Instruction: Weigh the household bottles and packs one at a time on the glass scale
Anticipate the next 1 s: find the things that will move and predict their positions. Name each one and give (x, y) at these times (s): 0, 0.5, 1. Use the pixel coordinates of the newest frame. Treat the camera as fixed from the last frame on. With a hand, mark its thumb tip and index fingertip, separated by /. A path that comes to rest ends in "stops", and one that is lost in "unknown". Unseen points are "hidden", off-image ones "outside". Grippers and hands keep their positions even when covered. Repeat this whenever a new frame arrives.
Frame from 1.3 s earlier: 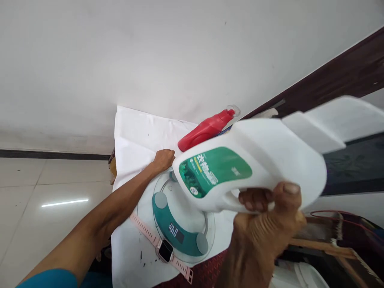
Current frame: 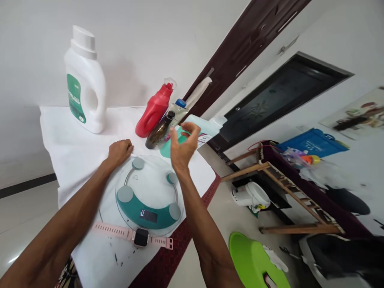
translucent bottle of green cleaner: (195, 134) (196, 135) (205, 145)
right hand: (168, 125)/(179, 124) (178, 124)/(179, 130) (209, 133)/(197, 146)

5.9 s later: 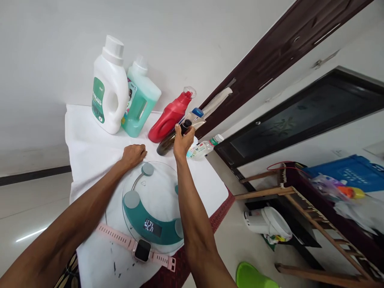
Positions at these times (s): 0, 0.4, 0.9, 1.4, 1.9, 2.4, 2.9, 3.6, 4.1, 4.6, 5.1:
dark olive pump bottle: (171, 139) (185, 143) (190, 178) (195, 177) (195, 177) (195, 177) (186, 162) (142, 123) (160, 126) stops
red detergent jug: (170, 116) (170, 116) (170, 116) (170, 116) (170, 116) (170, 116) (170, 116) (170, 116) (170, 116) (176, 110) (178, 112)
left hand: (144, 152)/(144, 155) (144, 152)/(143, 154) (143, 152)/(143, 153) (143, 151)/(143, 153) (144, 150)/(141, 151) (185, 179)/(176, 152) (180, 179)/(174, 156) (133, 131)/(125, 119) (140, 131)/(123, 109) (173, 113)/(165, 116) (178, 111)/(168, 120)
right hand: (178, 124)/(184, 125) (198, 129)/(194, 131) (202, 166)/(195, 163) (209, 183)/(200, 173) (209, 179)/(198, 185) (205, 178)/(198, 184) stops

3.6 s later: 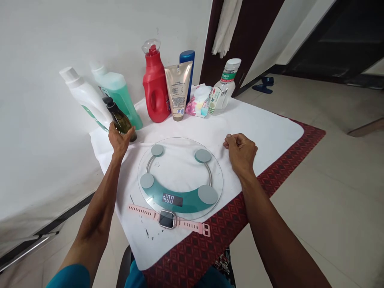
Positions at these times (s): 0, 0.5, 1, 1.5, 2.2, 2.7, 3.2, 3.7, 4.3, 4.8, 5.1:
red detergent jug: (155, 86) (155, 86) (156, 83) (155, 84) (156, 97) (181, 132) (181, 132) (181, 132) (181, 132) (149, 131) (72, 131)
left hand: (132, 128)/(120, 123) (136, 125)/(112, 117) (154, 88)/(148, 97) (153, 83)/(149, 99) (143, 116)/(126, 139) (173, 153)/(147, 167) (136, 142)/(141, 151) (132, 145)/(127, 158) (141, 153)/(149, 151) (133, 139)/(127, 158) (58, 137)/(66, 164)

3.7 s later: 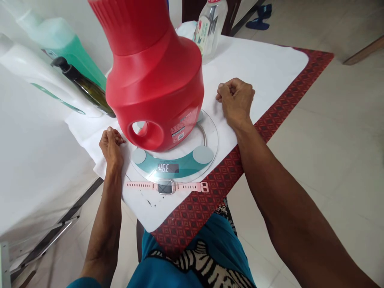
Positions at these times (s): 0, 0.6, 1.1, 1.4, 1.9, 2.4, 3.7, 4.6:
red detergent jug: (155, 84) (155, 84) (105, 88) outside (41, 115) (50, 93) (50, 98) (50, 98)
beige squeeze tube: (148, 17) (148, 17) (148, 17) (148, 17) (148, 17) (148, 17) (146, 38) (173, 82)
left hand: (111, 123)/(111, 140) (107, 124)/(126, 123) (84, 105)/(98, 136) outside/(24, 162) (31, 115)/(60, 135) (76, 99)/(86, 113) (132, 122)/(137, 121) (125, 118)/(136, 123)
right hand: (219, 77)/(214, 92) (218, 88)/(216, 94) (218, 88)/(217, 94) (217, 89)/(216, 94) (216, 88)/(215, 93) (216, 84)/(215, 94) (145, 37)/(149, 39) (222, 49)/(200, 85)

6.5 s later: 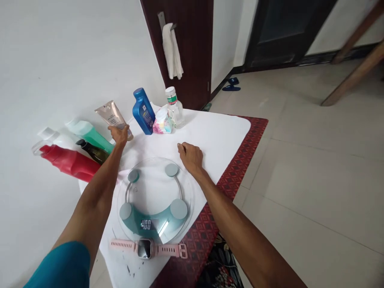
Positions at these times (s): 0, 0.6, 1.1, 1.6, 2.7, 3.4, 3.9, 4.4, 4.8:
beige squeeze tube: (114, 118) (112, 120) (108, 123) stops
blue plastic bottle: (143, 112) (143, 112) (145, 111) (131, 114) (139, 159) (139, 159) (138, 164) (117, 132) (120, 135)
left hand: (128, 127)/(116, 125) (126, 130)/(114, 128) (148, 113)/(141, 111) (130, 120)/(123, 119) (94, 179)/(111, 181) (99, 184)/(112, 186) (139, 174)/(128, 173) (122, 139)/(112, 140) (125, 139)/(113, 140)

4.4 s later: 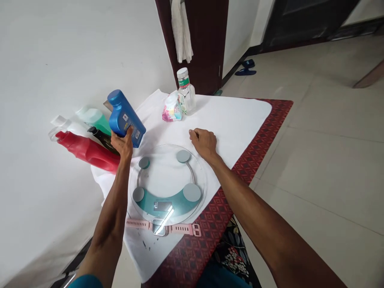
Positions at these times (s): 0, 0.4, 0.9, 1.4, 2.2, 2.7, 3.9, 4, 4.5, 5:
colorful wet wipes pack: (173, 107) (173, 107) (173, 107) (169, 107) (164, 172) (167, 173) (154, 161) (152, 140) (151, 117) (150, 118)
left hand: (131, 127)/(121, 127) (134, 127)/(122, 129) (180, 113)/(160, 101) (174, 108)/(164, 107) (161, 189)/(147, 168) (115, 169)/(121, 177) (152, 163)/(141, 154) (152, 146)/(140, 139) (155, 118)/(145, 111) (202, 93)/(180, 89)

